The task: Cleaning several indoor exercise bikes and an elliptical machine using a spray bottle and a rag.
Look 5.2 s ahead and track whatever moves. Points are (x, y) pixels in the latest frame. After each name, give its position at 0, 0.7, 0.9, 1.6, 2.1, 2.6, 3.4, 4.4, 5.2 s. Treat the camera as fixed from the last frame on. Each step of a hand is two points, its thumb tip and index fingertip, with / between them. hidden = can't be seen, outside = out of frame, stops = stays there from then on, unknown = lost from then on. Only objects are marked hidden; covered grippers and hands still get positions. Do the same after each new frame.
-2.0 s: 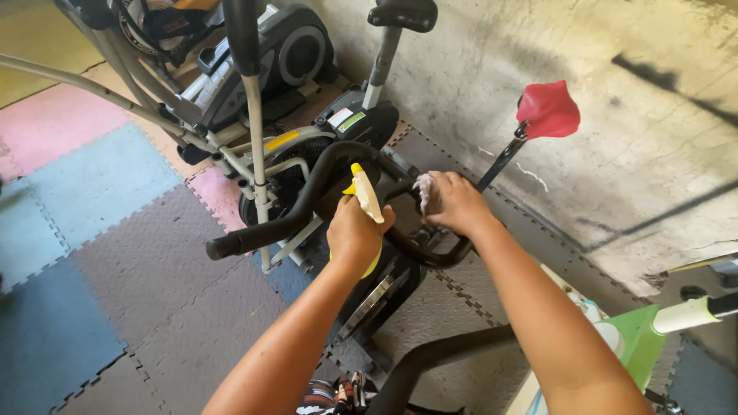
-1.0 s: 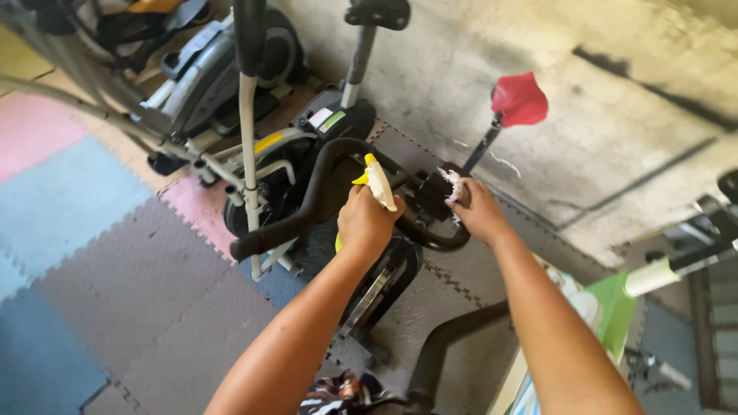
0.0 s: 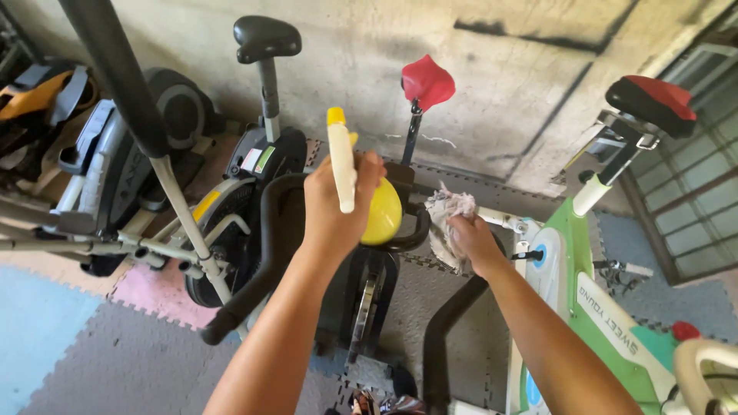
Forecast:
yellow spray bottle with white trigger head: (364, 190) (357, 167) (354, 166) (351, 169) (351, 166) (353, 164) (353, 163) (323, 202) (331, 231)
pale pink frayed rag: (447, 219) (392, 181) (378, 171) (381, 171) (435, 206) (424, 208) (425, 208) (360, 192) (367, 180)
left hand: (373, 157)/(375, 168) (365, 156)/(357, 155) (371, 160)/(356, 156) (369, 161)/(355, 147) (367, 157)/(354, 147) (369, 155)/(357, 147) (367, 153)/(355, 143) (335, 182)/(329, 184) (342, 206)/(340, 204)
right hand: (451, 221)/(450, 226) (390, 168)/(377, 173) (370, 174)/(362, 169) (388, 170)/(384, 155) (438, 197)/(421, 198) (431, 227)/(432, 208) (425, 225)/(419, 212) (369, 207)/(359, 178) (365, 200)/(360, 179)

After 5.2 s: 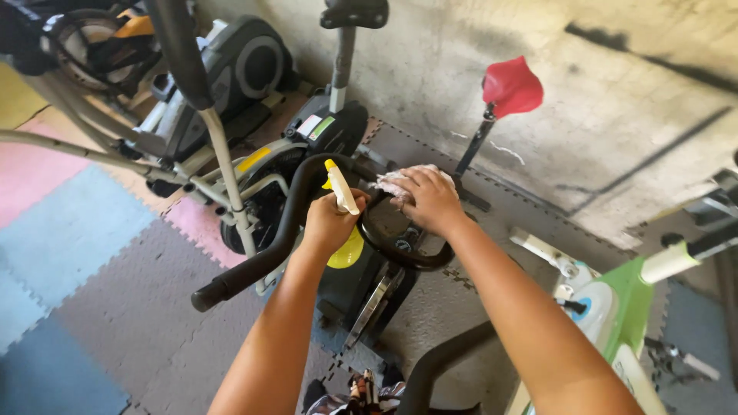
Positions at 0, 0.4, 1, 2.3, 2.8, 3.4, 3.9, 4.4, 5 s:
yellow spray bottle with white trigger head: (345, 225) (350, 219) (349, 216) (350, 224) (346, 222) (340, 230) (321, 283) (279, 318) (252, 341)
pale pink frayed rag: (401, 182) (384, 171) (363, 169) (411, 189) (419, 170) (459, 223) (390, 300) (313, 343) (297, 327)
left hand: (364, 203)/(364, 199) (368, 198)/(365, 196) (365, 205)/(364, 199) (367, 204)/(366, 202) (364, 205)/(364, 201) (351, 200)/(351, 197) (333, 281)/(335, 274) (290, 323)/(300, 265) (263, 350)/(294, 326)
right hand: (393, 203)/(396, 178) (380, 175)/(389, 163) (364, 190)/(377, 190) (411, 201)/(425, 177) (425, 176)/(424, 176) (461, 237)/(467, 218) (380, 316)/(395, 304) (306, 365)/(331, 346) (283, 361)/(315, 349)

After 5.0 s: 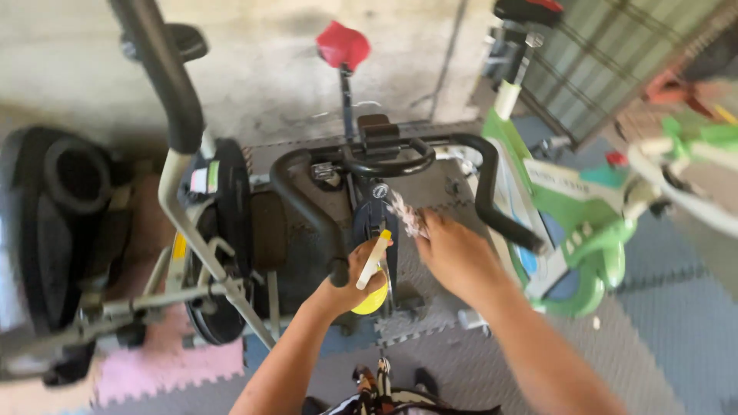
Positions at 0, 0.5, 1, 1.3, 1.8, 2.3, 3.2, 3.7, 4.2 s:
yellow spray bottle with white trigger head: (370, 281) (328, 308) (349, 254) (352, 242) (359, 225) (371, 222) (373, 219) (368, 221) (339, 251)
pale pink frayed rag: (407, 216) (379, 276) (396, 208) (380, 188) (396, 198) (396, 222) (386, 213) (390, 205) (365, 251)
left hand: (384, 277)/(388, 244) (349, 302)/(355, 263) (355, 252)/(358, 226) (360, 235)/(357, 217) (364, 226)/(364, 204) (375, 224)/(369, 194) (376, 222)/(374, 191) (372, 226)/(369, 196) (345, 249)/(343, 221)
right hand: (420, 237)/(428, 219) (391, 282)/(375, 269) (404, 204)/(398, 214) (367, 205)/(366, 182) (393, 205)/(392, 207) (397, 216)/(395, 215) (389, 213)/(385, 215) (388, 208)/(374, 213) (371, 254)/(373, 242)

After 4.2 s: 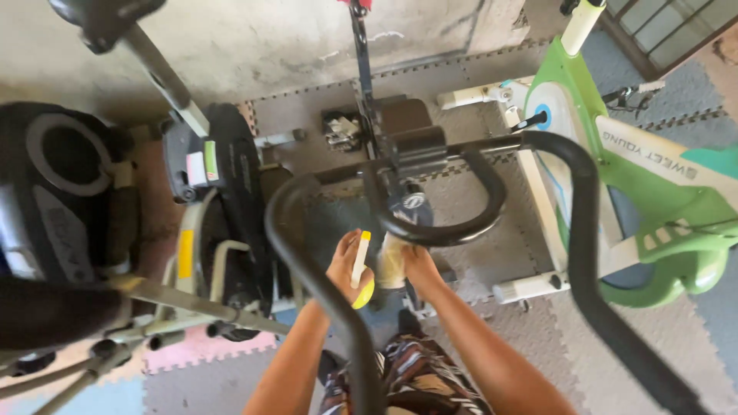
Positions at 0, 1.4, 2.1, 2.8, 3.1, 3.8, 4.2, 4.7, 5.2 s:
yellow spray bottle with white trigger head: (361, 277) (358, 289) (377, 279) (373, 286) (341, 298) (259, 348) (261, 373) (290, 370) (316, 328)
pale pink frayed rag: (394, 256) (429, 224) (445, 228) (427, 238) (413, 258) (287, 296) (310, 300) (296, 231) (264, 182)
left hand: (369, 272)/(363, 236) (366, 285)/(368, 259) (381, 279)/(388, 256) (381, 285)/(383, 264) (350, 285)/(349, 261) (268, 335)/(268, 311) (272, 368)/(273, 340) (290, 347)/(284, 326) (319, 315)/(322, 279)
right hand: (401, 261)/(403, 244) (413, 241)/(405, 235) (442, 228)/(437, 227) (438, 243)/(427, 239) (432, 276)/(425, 267) (323, 337)/(295, 306) (358, 325)/(340, 301) (326, 280)/(307, 268) (274, 197)/(257, 180)

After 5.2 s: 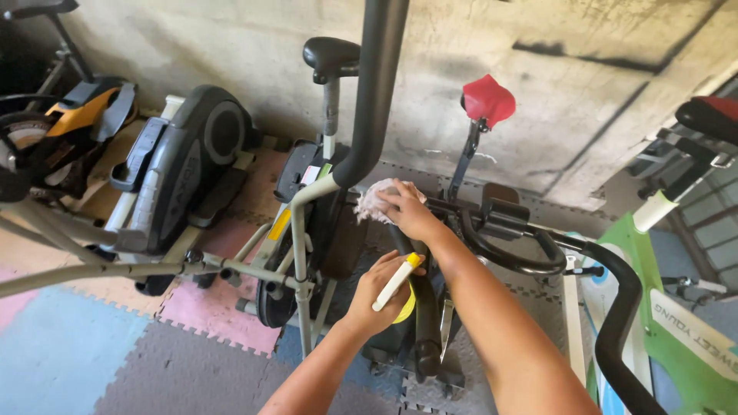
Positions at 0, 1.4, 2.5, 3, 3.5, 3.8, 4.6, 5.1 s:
yellow spray bottle with white trigger head: (399, 292) (396, 286) (396, 276) (398, 274) (397, 275) (394, 278) (397, 273) (395, 268)
pale pink frayed rag: (381, 201) (394, 213) (407, 213) (406, 210) (399, 206) (418, 205) (430, 217) (432, 216)
left hand: (403, 286)/(421, 260) (400, 280)/(425, 262) (405, 272)/(432, 256) (408, 270)/(431, 253) (409, 269)/(430, 256) (404, 272)/(428, 258) (404, 269)/(428, 255) (406, 266)/(426, 251)
right hand: (381, 213)/(376, 197) (414, 230)/(380, 209) (419, 236)/(399, 194) (413, 229)/(400, 209) (413, 203)/(405, 193) (445, 212)/(420, 188) (446, 230)/(438, 204) (444, 236)/(436, 234)

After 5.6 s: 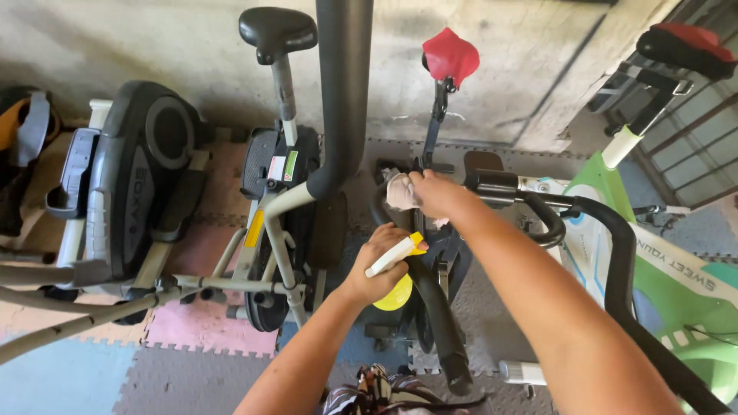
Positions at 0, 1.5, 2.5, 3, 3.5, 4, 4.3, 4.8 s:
yellow spray bottle with white trigger head: (392, 274) (386, 274) (330, 326) (334, 329) (358, 321) (367, 276) stops
pale pink frayed rag: (404, 193) (390, 190) (397, 268) (395, 243) (417, 353) (459, 327) (449, 297) (459, 372)
left hand: (400, 269)/(422, 249) (394, 267)/(414, 249) (334, 313)/(355, 295) (338, 317)/(352, 293) (370, 304)/(387, 284) (383, 271)/(410, 254) (385, 260)/(406, 246) (385, 258)/(404, 250)
right hand: (425, 197)/(417, 175) (385, 191)/(380, 186) (399, 273)/(414, 239) (390, 290)/(411, 242) (419, 364)/(436, 353) (416, 336)/(441, 305) (407, 286)/(429, 271) (419, 339)/(452, 324)

